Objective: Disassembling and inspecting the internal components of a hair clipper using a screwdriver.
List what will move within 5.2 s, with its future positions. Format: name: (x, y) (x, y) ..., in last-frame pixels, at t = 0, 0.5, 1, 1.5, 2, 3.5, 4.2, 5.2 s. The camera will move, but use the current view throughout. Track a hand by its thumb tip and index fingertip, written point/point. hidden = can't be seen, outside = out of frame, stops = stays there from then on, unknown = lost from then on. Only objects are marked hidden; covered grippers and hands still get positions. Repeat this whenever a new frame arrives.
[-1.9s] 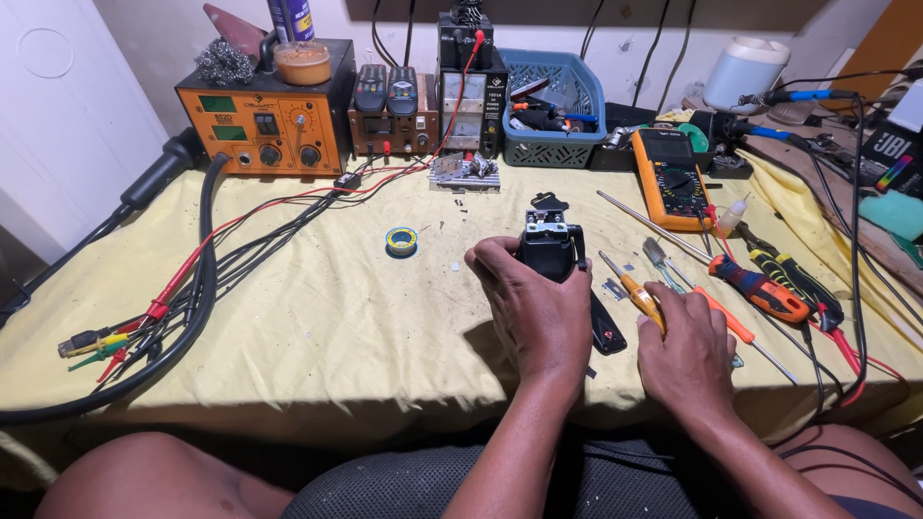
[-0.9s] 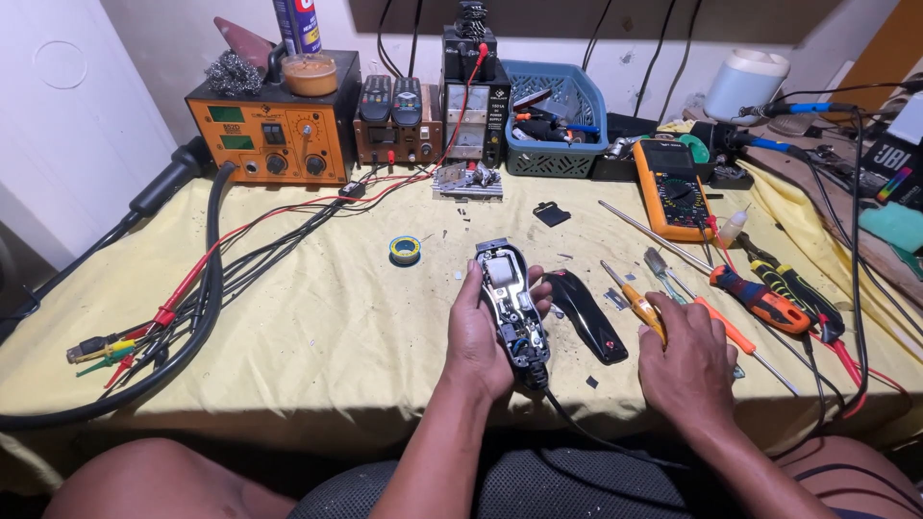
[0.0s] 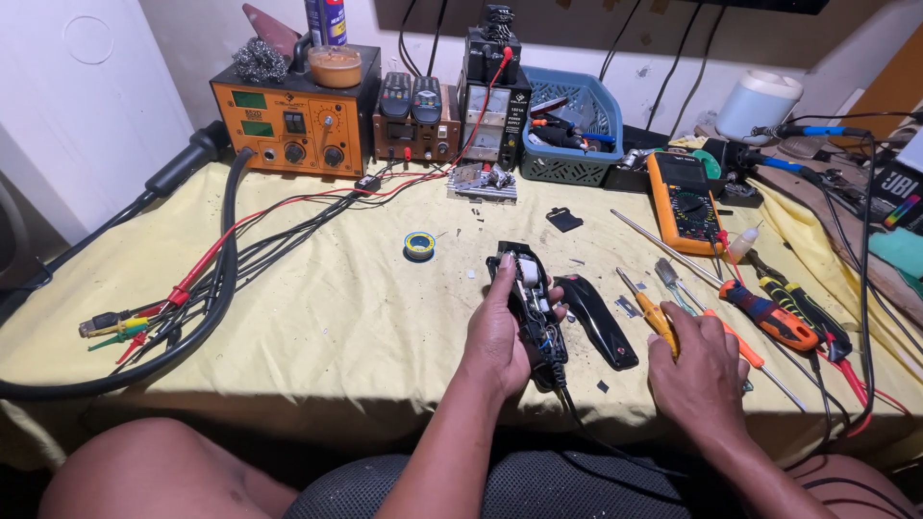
glossy black clipper cover: (597, 321) (597, 321) (592, 310) (583, 270) (538, 297) (533, 297) (526, 293) (530, 300)
yellow-handled screwdriver: (653, 313) (656, 314) (678, 315) stops
left hand: (510, 255)/(532, 274) (497, 257)/(536, 273) (499, 260)/(539, 274) (498, 262)/(538, 274) (494, 261)/(549, 269) (505, 261)/(545, 278) (546, 268)/(530, 281) (546, 281)/(541, 281)
right hand: (657, 336)/(665, 306) (657, 338)/(666, 306) (597, 325)/(615, 313) (579, 291)/(594, 283) (535, 319)/(556, 302) (520, 319)/(546, 304) (514, 318)/(545, 300) (583, 285)/(579, 286)

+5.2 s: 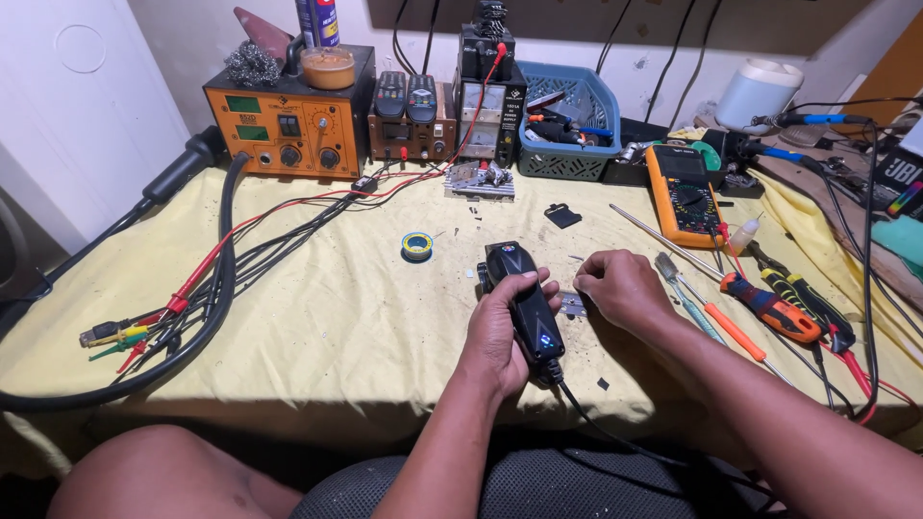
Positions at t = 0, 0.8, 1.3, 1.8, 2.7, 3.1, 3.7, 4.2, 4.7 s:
right hand: (581, 282)/(577, 283) (564, 344)/(559, 339) (567, 346)/(559, 343) (558, 342)/(564, 357) (569, 351)/(567, 362) (573, 351)/(571, 367) (563, 351)/(571, 362) (564, 349)/(573, 360) (572, 350)/(574, 367)

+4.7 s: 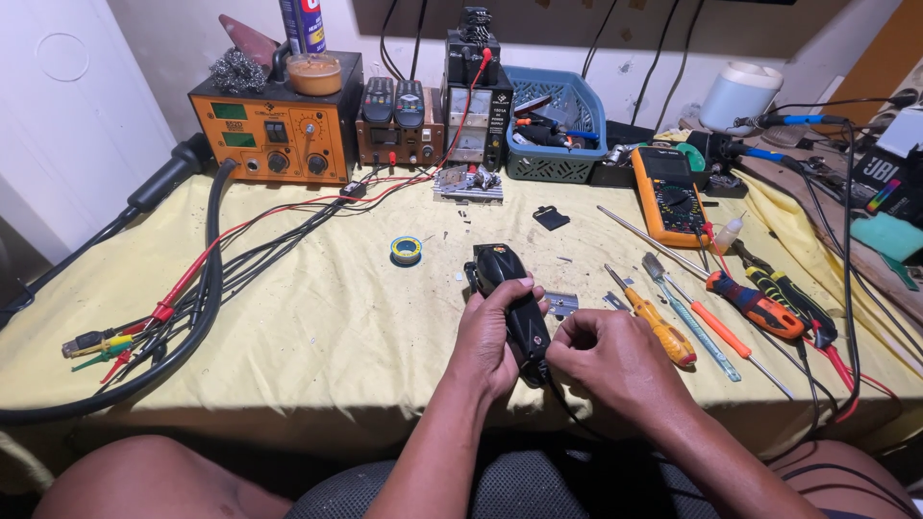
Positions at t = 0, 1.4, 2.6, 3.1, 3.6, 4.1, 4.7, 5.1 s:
yellow-handled screwdriver: (649, 313) (649, 313) (650, 297) (641, 299) (630, 293) (622, 294) (629, 290) (630, 294)
left hand: (530, 280)/(524, 277) (530, 276)/(513, 284) (508, 273)/(498, 283) (508, 272)/(499, 282) (513, 272)/(503, 284) stops
right hand: (560, 350)/(562, 367) (619, 317)/(607, 302) (664, 265)/(676, 271) (653, 270)/(662, 269) (652, 252)/(646, 266) (620, 241)/(632, 274) (636, 250)/(639, 273) (627, 236)/(647, 284)

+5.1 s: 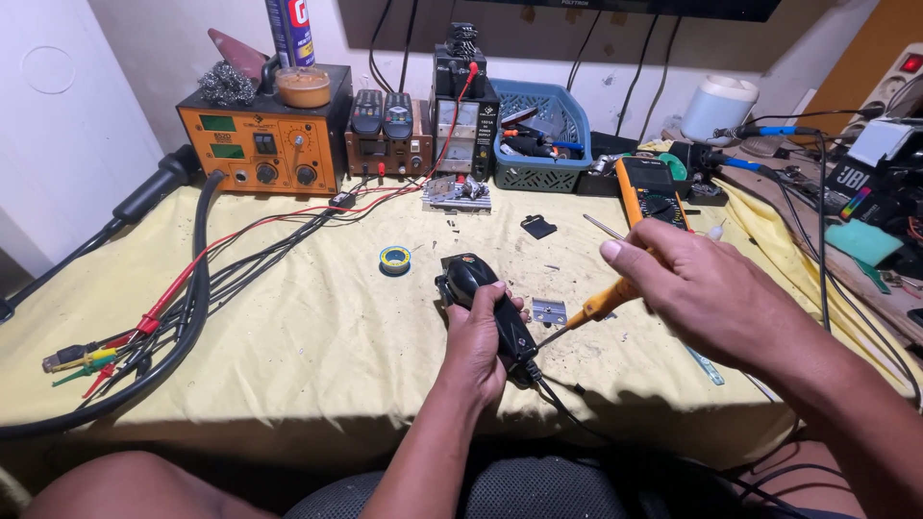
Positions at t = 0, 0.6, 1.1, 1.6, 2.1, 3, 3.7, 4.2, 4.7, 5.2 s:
yellow-handled screwdriver: (606, 300) (608, 308) (604, 304) (605, 301) (607, 301) (616, 316) (593, 301) (606, 314) stops
left hand: (503, 282)/(496, 294) (502, 283)/(493, 292) (502, 283)/(494, 293) (502, 283)/(490, 295) (505, 284)/(496, 294) (504, 287)/(484, 298) (501, 287)/(488, 297) (509, 287)/(491, 297) (517, 286)/(494, 291) (526, 291)/(504, 289)
right hand: (607, 244)/(628, 290) (617, 245)/(637, 305) (610, 258)/(624, 286) (622, 271)/(621, 286) (615, 263)/(619, 299) (624, 342)/(626, 308) (566, 299)/(552, 286) (513, 285)/(507, 282) (489, 241)/(484, 237) (484, 250)/(481, 246)

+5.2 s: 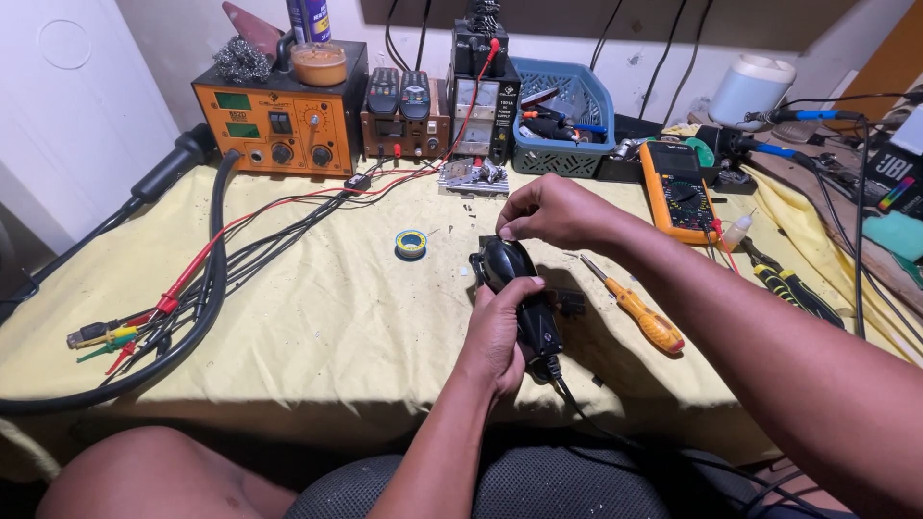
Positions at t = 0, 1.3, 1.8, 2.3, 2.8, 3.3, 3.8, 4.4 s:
yellow-handled screwdriver: (633, 304) (633, 304) (649, 266) (626, 229) (635, 212) (603, 217) (595, 211) (581, 210)
right hand: (502, 234)/(499, 230) (621, 280)/(624, 278) (656, 283)/(649, 274) (641, 219)/(644, 208) (661, 178)/(667, 174) (625, 184)/(629, 178) (612, 178)/(613, 164) (596, 179)/(594, 165)

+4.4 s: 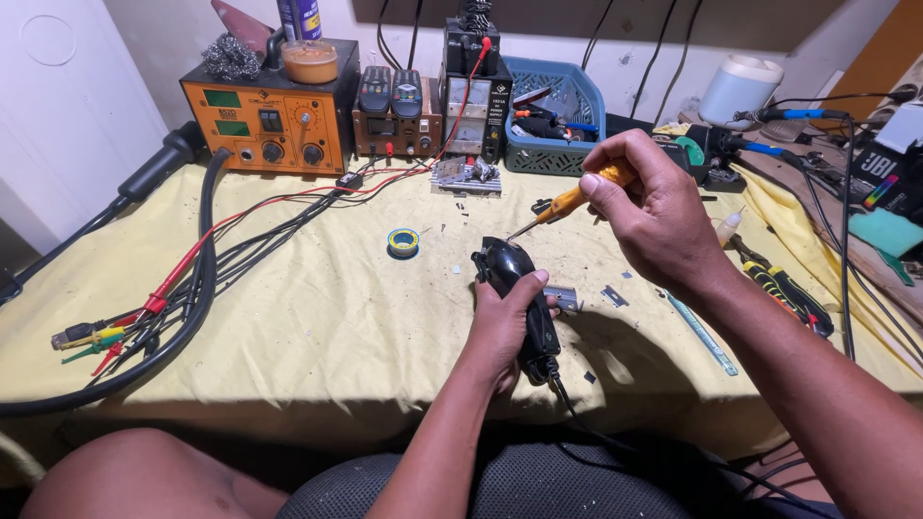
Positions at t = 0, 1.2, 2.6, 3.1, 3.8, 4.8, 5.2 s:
right hand: (587, 176)/(586, 162) (612, 179)/(612, 168) (581, 130)/(593, 169) (580, 149)/(576, 153) (570, 149)/(577, 154) (578, 156)/(582, 156) (580, 162)/(587, 166)

